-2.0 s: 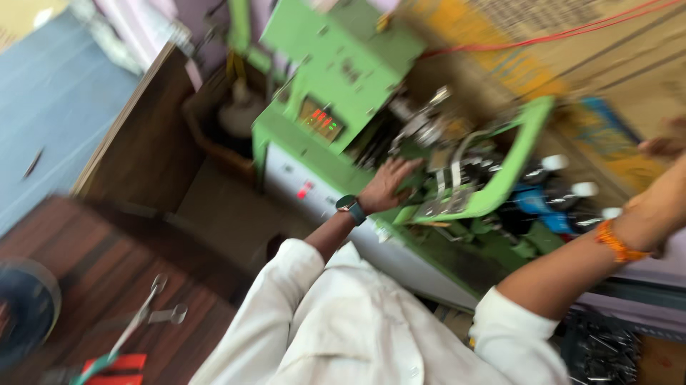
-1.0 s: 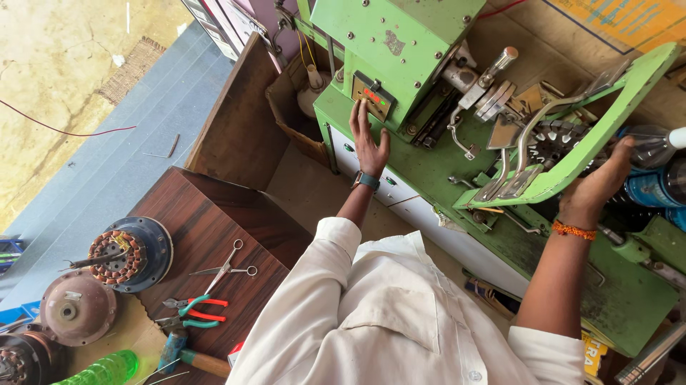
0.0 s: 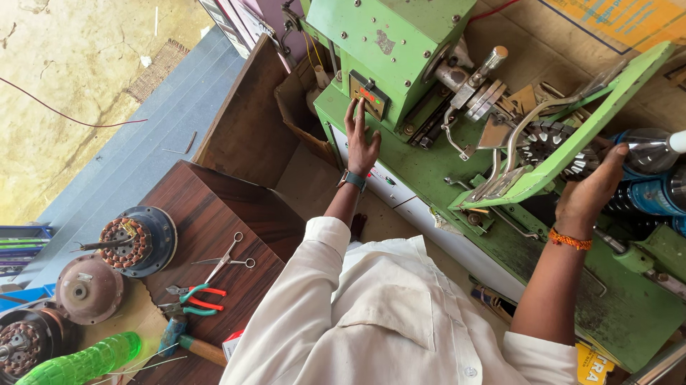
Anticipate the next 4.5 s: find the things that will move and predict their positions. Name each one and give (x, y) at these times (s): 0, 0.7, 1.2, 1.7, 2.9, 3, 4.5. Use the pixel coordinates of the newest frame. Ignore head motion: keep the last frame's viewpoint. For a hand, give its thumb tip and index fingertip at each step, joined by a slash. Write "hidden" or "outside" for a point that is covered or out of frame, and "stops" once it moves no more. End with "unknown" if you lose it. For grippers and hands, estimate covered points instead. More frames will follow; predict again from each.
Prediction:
slotted round metal stator core: (557, 150) (547, 145) (536, 144) stops
left hand: (376, 132)/(362, 93) (372, 131)/(356, 94) (365, 133)/(349, 94) (359, 130)/(351, 95) (360, 130)/(355, 95) (360, 130)/(354, 95) (354, 128)/(342, 86)
right hand: (626, 152)/(599, 141) (602, 125)/(576, 128) (596, 121)/(578, 115) (595, 123)/(574, 147) (601, 130)/(578, 147) (601, 131)/(577, 146) (598, 128)/(573, 143)

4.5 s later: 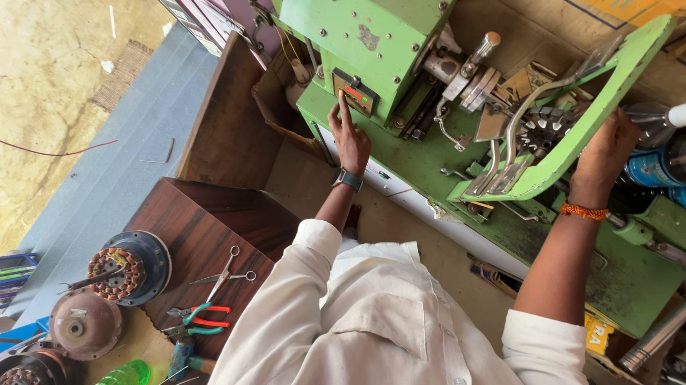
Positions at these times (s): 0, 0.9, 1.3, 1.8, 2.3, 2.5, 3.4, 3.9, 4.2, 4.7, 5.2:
slotted round metal stator core: (551, 133) (544, 133) (544, 135) (557, 145) (568, 147) (571, 141) (565, 151) (567, 152) (564, 149) stops
chrome winding flyer arm: (456, 86) (456, 86) (447, 89) (457, 104) (493, 132) stops
left hand: (352, 129)/(336, 87) (405, 136)/(407, 128) (462, 168)/(460, 145) (463, 197)/(483, 190) (456, 187)/(462, 172) (429, 194)/(420, 181) (379, 218)/(351, 206) (362, 293)/(345, 268) (363, 300)/(354, 273) (365, 303)/(356, 281) (364, 303)/(355, 281)
right hand: (612, 109)/(585, 126) (606, 109)/(580, 122) (609, 111)/(578, 117) (606, 118)/(590, 146) (621, 117)/(609, 140) (631, 111)/(614, 130) (624, 126)/(579, 126) stops

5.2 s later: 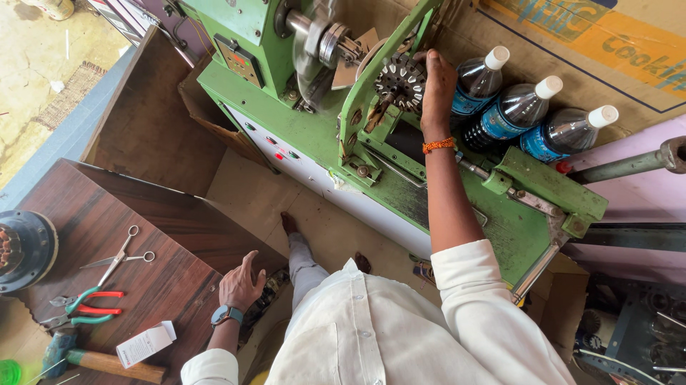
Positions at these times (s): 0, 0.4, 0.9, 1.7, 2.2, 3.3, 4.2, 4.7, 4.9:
right hand: (437, 52)/(414, 63) (437, 53)/(414, 62) (439, 50)/(418, 60) (437, 52)/(416, 62) (437, 52)/(417, 60) (379, 114)/(383, 103) (359, 141)/(357, 140) (379, 91)/(385, 93) (401, 90)/(402, 89)

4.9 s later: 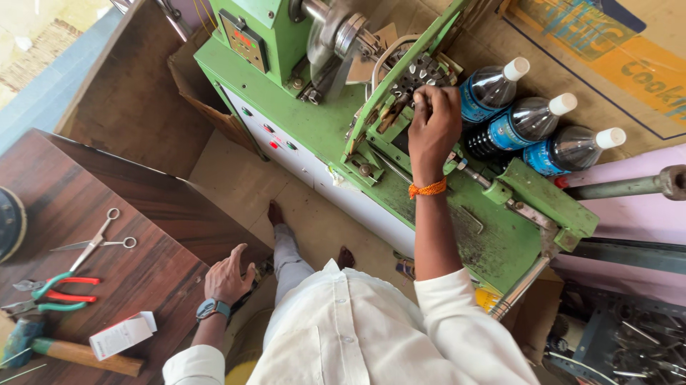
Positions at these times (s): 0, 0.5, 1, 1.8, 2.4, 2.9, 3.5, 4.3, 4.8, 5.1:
slotted round metal stator core: (422, 80) (422, 80) (422, 80) (420, 82) (422, 81) (424, 80) (426, 78) (407, 80) (392, 64) (393, 69)
chrome winding flyer arm: (332, 31) (332, 31) (332, 31) (332, 31) (332, 31) (332, 31) (332, 31) (330, 23) (309, 14) (319, 27)
left hand: (252, 265)/(242, 243) (251, 265)/(244, 244) (252, 264)/(243, 243) (253, 263)/(244, 241) (256, 260)/(247, 240) (256, 259)/(247, 240) (256, 258)/(247, 238) outside outside (284, 79)/(289, 85)
right hand: (419, 96)/(421, 95) (414, 162)/(410, 161) (480, 109)/(465, 113) (461, 62)/(433, 64) (466, 59)/(439, 69) (467, 59)/(440, 66) (467, 57)/(439, 64) (449, 68)/(441, 74) (445, 56)/(419, 55) (446, 60)/(425, 58)

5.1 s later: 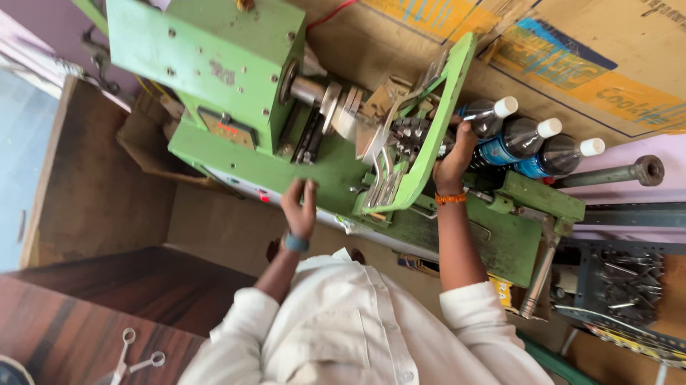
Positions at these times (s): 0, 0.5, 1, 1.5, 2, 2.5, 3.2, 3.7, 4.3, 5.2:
chrome winding flyer arm: (334, 107) (325, 102) (327, 105) (329, 100) (332, 103) (327, 116) (326, 107) (330, 107) (344, 110) (344, 129)
left hand: (312, 164)/(316, 167) (351, 94)/(347, 78) (379, 70)/(362, 67) (309, 110)/(306, 110) (279, 144)/(284, 160) (361, 85)/(345, 65) (278, 143)/(290, 143) (350, 72)/(336, 74) (379, 89)/(376, 54) (349, 122)/(337, 112)
right hand: (471, 123)/(445, 120) (471, 125)/(443, 123) (467, 126)/(449, 120) (455, 126)/(443, 124) (468, 127)/(441, 126) (459, 128)/(449, 124) (455, 127)/(447, 119) (467, 128)/(444, 126) (474, 127)/(450, 118) (478, 121)/(454, 113)

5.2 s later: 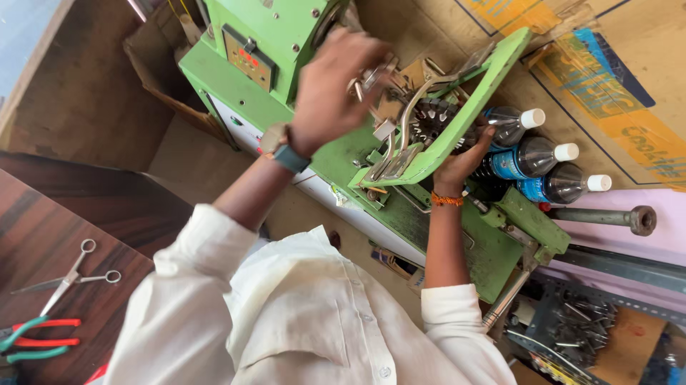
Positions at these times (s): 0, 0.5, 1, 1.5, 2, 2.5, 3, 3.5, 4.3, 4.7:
slotted round metal stator core: (443, 125) (441, 136) (441, 136) (441, 136) (464, 142) (469, 134) (450, 145) (442, 154) (437, 127) (441, 124)
chrome winding flyer arm: (370, 86) (353, 69) (362, 67) (360, 69) (352, 73) stops
steel clamp lever handle: (506, 299) (516, 286) (551, 299) (553, 299) (553, 299) (553, 299) (553, 299) (517, 307) (484, 275) (484, 275)
left hand: (377, 78)/(367, 66) (365, 190)/(376, 164) (378, 191)/(388, 160) (366, 170)/(392, 154) (384, 144)/(388, 118) (421, 138)/(423, 124) (417, 139)/(417, 125) (407, 135)/(408, 117) (350, 38)/(372, 27) (342, 55)/(358, 62)
right hand: (497, 125)/(475, 112) (509, 290)/(520, 293) (604, 329)/(599, 338) (481, 134)/(490, 115) (477, 128)/(471, 116) (456, 111)/(458, 102) (483, 139)/(488, 118) (538, 320)/(524, 331) (432, 100)/(453, 84) (413, 123)/(437, 80)

